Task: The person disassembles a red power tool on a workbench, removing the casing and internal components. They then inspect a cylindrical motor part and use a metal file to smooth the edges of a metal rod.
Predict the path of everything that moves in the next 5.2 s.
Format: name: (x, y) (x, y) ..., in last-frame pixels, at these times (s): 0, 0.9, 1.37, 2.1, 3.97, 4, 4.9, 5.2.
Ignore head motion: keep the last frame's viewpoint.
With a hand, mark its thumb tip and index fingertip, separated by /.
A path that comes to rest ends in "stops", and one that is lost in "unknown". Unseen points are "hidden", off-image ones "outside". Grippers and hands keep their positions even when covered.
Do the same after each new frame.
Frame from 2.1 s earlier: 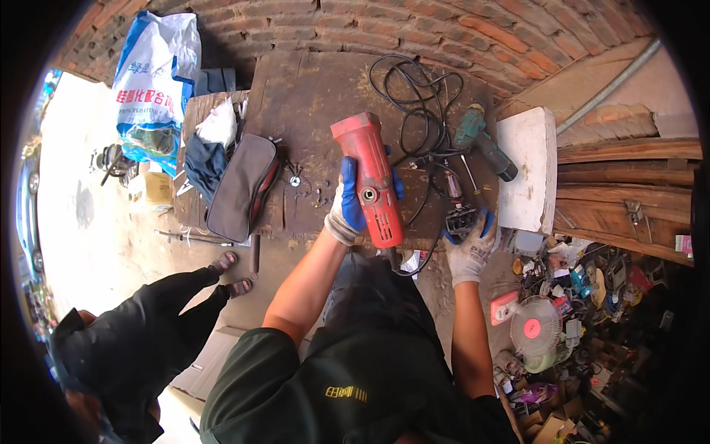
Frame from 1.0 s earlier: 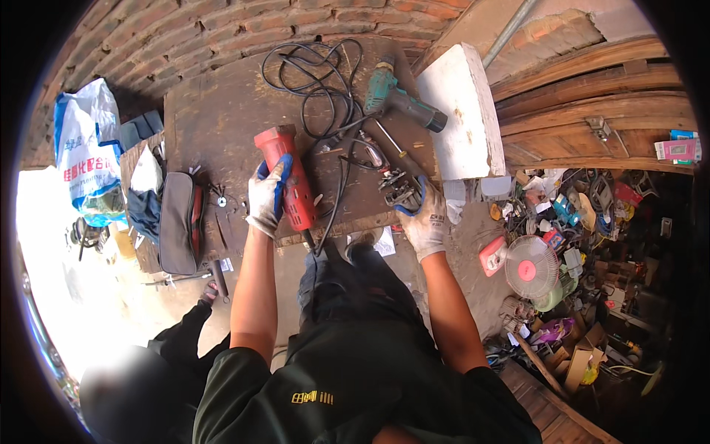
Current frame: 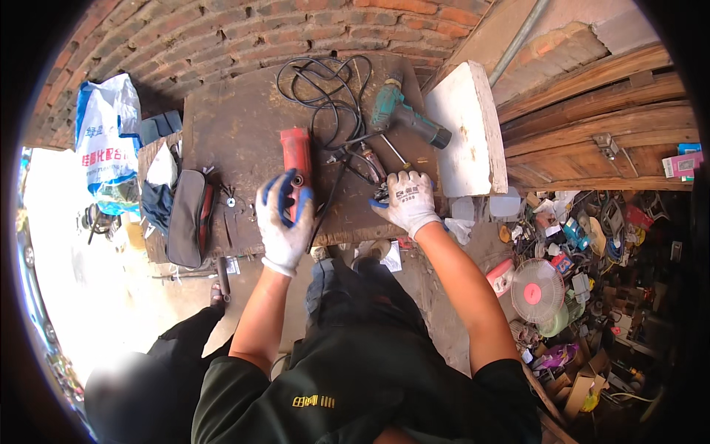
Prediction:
red angle grinder body with cord: (296, 157) (296, 157) (296, 157) (296, 157) (296, 170) (296, 171) (296, 171) (301, 168)
red plastic rear cover: (294, 206) (294, 206) (294, 206) (294, 206) (313, 215) (314, 217) (322, 215) (327, 212)
metal gear head with motor rotor: (383, 186) (421, 183) (239, 131) (240, 141) stops
green cordless drill: (389, 107) (389, 107) (389, 107) (389, 107) (409, 96) (418, 97) (332, 249) (319, 254)
left hand: (307, 196)/(292, 175) (305, 248)/(303, 231) (260, 278)/(255, 264) (255, 284)/(248, 271) (334, 232)/(288, 201) (335, 233)/(289, 201) (340, 226)/(302, 194) (340, 222)/(307, 193)
right hand: (377, 206)/(394, 182) (411, 205)/(434, 186) (237, 150)/(253, 123) (253, 169)/(237, 126) (418, 121)/(423, 102) (420, 122)/(425, 106) (369, 281)/(379, 229) (351, 297)/(361, 247)

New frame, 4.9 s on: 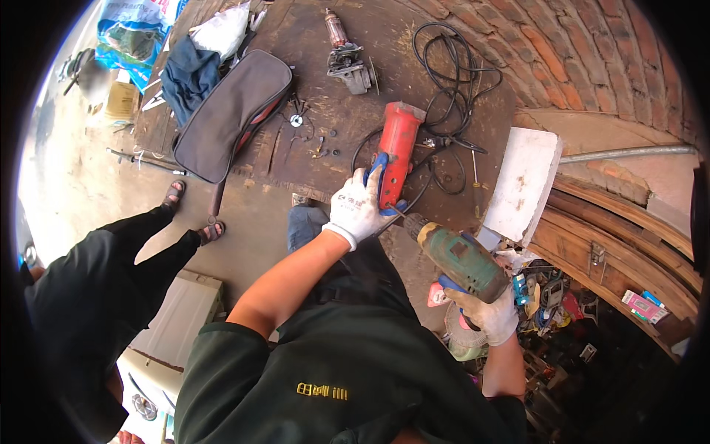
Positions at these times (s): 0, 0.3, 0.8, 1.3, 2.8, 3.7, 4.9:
red plastic rear cover: (389, 189) (392, 186) (392, 186) (385, 185) (386, 184) (393, 181) (381, 172)
green cordless drill: (460, 261) (446, 261) (445, 256) (452, 260) (470, 230) (464, 227) (525, 200)
left hand: (400, 207)/(379, 156) (401, 204)/(380, 156) (393, 208)/(379, 155) (388, 215)/(395, 179) (391, 204)/(367, 149) (395, 204)/(375, 146) (390, 184)/(354, 169)
right hand: (454, 292)/(464, 243) (431, 300)/(442, 252) (432, 291)/(450, 234) (437, 298)/(462, 243) (454, 264)/(461, 230) (453, 266)/(469, 199) (513, 228)/(505, 195)

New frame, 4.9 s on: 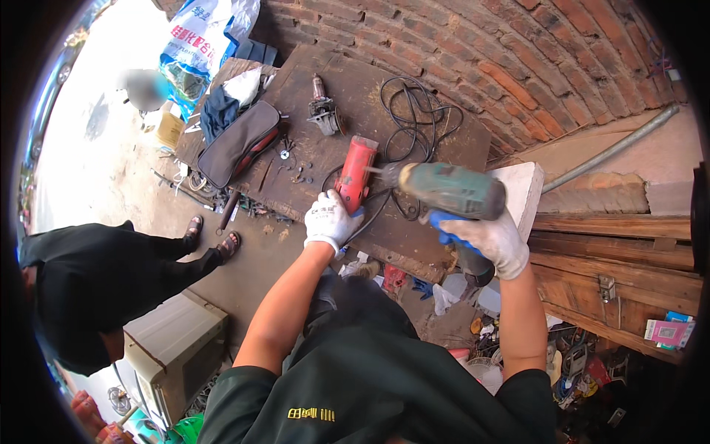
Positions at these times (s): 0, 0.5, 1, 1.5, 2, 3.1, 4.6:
red angle grinder body with cord: (358, 162) (363, 159) (359, 166) (355, 175) (355, 175) (349, 172) (346, 174)
red plastic rear cover: (349, 196) (353, 194) (349, 189) (343, 188) (343, 189) (327, 193) (318, 187)
green cordless drill: (451, 191) (461, 175) stops
left hand: (363, 213)/(333, 198) (366, 209)/(336, 194) (363, 207)/(334, 192) (353, 205)/(325, 183) (351, 206)/(327, 185) (324, 220)/(306, 184) (320, 207)/(303, 174)
right hand: (443, 222)/(439, 196) (463, 195)/(474, 163) (367, 167)/(354, 149) (363, 173)/(350, 160) (362, 174)/(349, 161) (352, 169)/(343, 160) (352, 166)/(343, 158)

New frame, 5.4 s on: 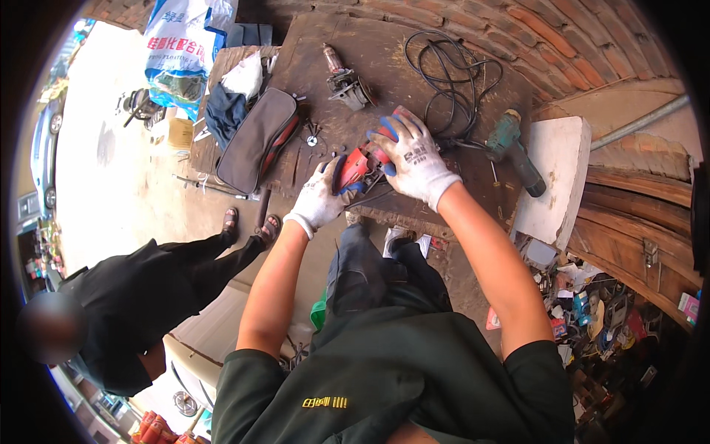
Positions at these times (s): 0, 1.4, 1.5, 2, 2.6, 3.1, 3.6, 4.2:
left hand: (353, 193)/(338, 158) (345, 183)/(345, 175) (336, 196)/(345, 183) (352, 172)/(350, 173) (351, 179)/(352, 161) (351, 191)/(356, 148) (355, 186)/(355, 148) (353, 189)/(360, 143)
right hand: (386, 162)/(374, 133) (333, 201)/(358, 183) (331, 199)/(357, 182) (331, 197)/(356, 169) (338, 195)/(353, 174) (343, 200)/(355, 177) stops

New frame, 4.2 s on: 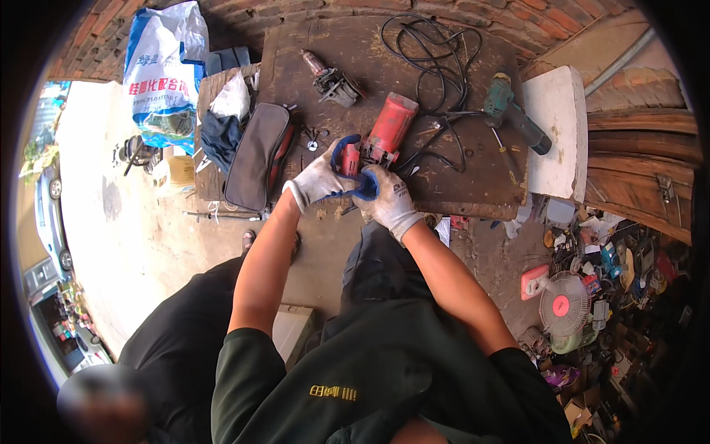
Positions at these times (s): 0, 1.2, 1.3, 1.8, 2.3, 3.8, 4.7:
red plastic rear cover: (349, 160) (318, 137) stops
left hand: (361, 185)/(357, 138) (374, 215)/(364, 183) (372, 210)/(363, 182) (370, 202)/(362, 183) (371, 201)/(365, 184) (380, 204)/(369, 189) (384, 203)/(369, 193)
right hand: (353, 195)/(363, 176) (374, 201)/(377, 192) (376, 204)/(376, 192) (392, 189)/(383, 161) (395, 165)/(393, 152) (389, 180)/(394, 164) (397, 181)/(399, 166)

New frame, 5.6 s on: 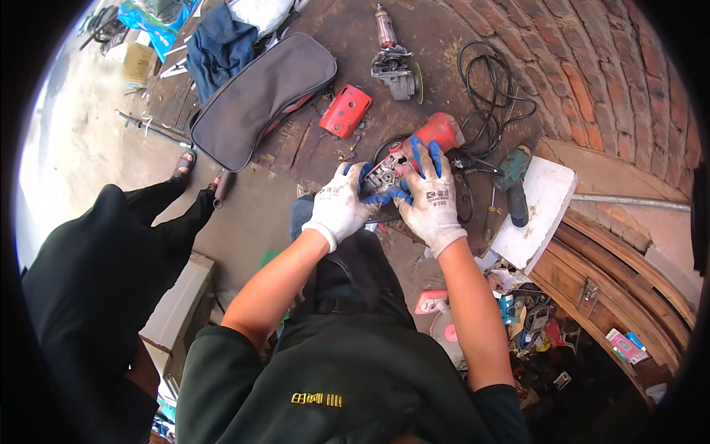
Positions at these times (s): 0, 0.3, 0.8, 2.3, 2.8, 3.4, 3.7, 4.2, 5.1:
red angle grinder body with cord: (427, 139) (434, 139) (433, 148) (435, 148) stops
yellow and black screwdriver: (491, 211) (491, 211) (487, 209) (417, 195) (421, 193) (419, 185) (428, 186) (430, 189) (421, 188)
left hand: (379, 202)/(364, 166) (376, 202)/(362, 165) (379, 196)/(361, 159) (377, 197)/(367, 156) (378, 197)/(367, 156) (374, 197)/(368, 157) (376, 197)/(369, 158) (379, 197)/(371, 157) (355, 169)/(350, 143)
right hand: (398, 193)/(405, 178) (395, 195)/(397, 181) (480, 227)/(500, 219) (423, 209)/(438, 210) (428, 208)/(441, 206) (430, 200)/(430, 189) (461, 193)/(450, 199) (461, 194)/(457, 207) (462, 202)/(447, 201)

